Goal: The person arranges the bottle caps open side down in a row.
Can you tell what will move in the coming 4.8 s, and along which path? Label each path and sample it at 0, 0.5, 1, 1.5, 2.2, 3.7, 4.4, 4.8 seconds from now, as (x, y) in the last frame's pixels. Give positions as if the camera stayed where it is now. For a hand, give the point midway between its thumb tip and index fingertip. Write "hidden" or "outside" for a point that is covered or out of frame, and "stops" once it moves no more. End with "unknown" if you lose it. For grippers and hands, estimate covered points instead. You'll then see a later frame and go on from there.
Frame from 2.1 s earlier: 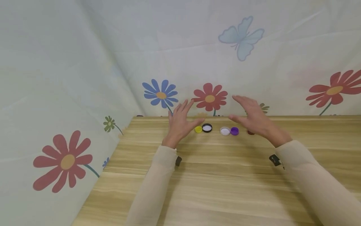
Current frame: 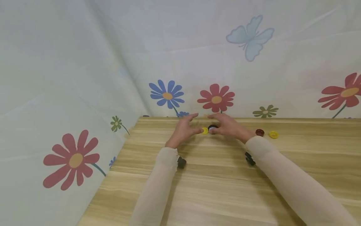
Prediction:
left hand: (197, 122) (198, 125) (199, 128) (200, 129) (200, 126) (199, 126) (200, 126) (200, 123)

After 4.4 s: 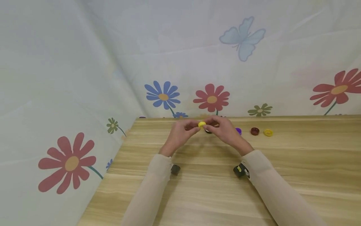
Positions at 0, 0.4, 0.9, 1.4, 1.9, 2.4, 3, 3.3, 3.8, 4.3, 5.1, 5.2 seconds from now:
small yellow bottle cap: (202, 124) (202, 124) (202, 125) (202, 130) (203, 134) (203, 138) (203, 142) stops
left hand: (197, 126) (197, 123) (197, 126) (198, 130) (199, 134) (198, 139) (198, 141) (198, 143) stops
right hand: (199, 125) (200, 123) (199, 125) (200, 131) (201, 134) (200, 139) (201, 141) stops

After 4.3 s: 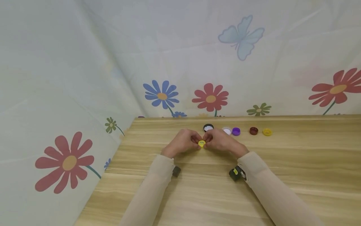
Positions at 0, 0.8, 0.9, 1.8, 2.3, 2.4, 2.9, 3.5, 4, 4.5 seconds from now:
left hand: (197, 144) (197, 144) (197, 144) (199, 134) (199, 128) (198, 127) (199, 127) stops
right hand: (200, 143) (200, 143) (200, 144) (202, 135) (208, 125) (208, 124) (209, 123) (209, 123) (207, 128) (206, 127)

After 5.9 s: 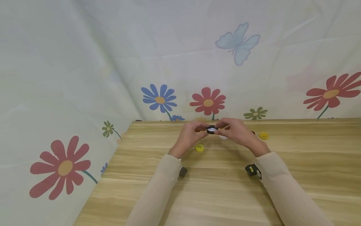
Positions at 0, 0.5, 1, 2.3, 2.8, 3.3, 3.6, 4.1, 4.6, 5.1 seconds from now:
black bottle cap with white liner: (212, 129) (211, 129) (211, 129) (212, 129) (211, 130) (210, 131) (211, 133) (211, 135) (211, 138) (211, 143)
left hand: (205, 129) (203, 130) (204, 130) (205, 129) (205, 130) (204, 132) (205, 134) (205, 135) (206, 140) (206, 143)
right hand: (211, 130) (210, 130) (211, 129) (211, 127) (210, 127) (209, 131) (209, 133) (209, 135) (209, 139) (210, 143)

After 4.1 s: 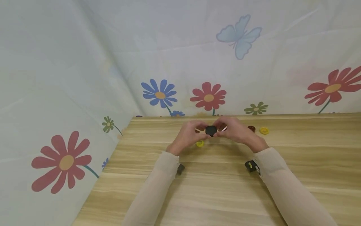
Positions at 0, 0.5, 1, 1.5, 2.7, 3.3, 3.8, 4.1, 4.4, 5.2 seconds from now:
black bottle cap with white liner: (211, 131) (211, 134) (212, 138) (212, 140) (211, 142) stops
left hand: (205, 131) (206, 135) (206, 139) (206, 139) (206, 142) (206, 142) (210, 134) (213, 129) (215, 127) (219, 126)
right hand: (209, 131) (209, 135) (210, 139) (210, 140) (210, 142) (210, 142) (211, 134) (216, 129) (219, 126) (223, 124)

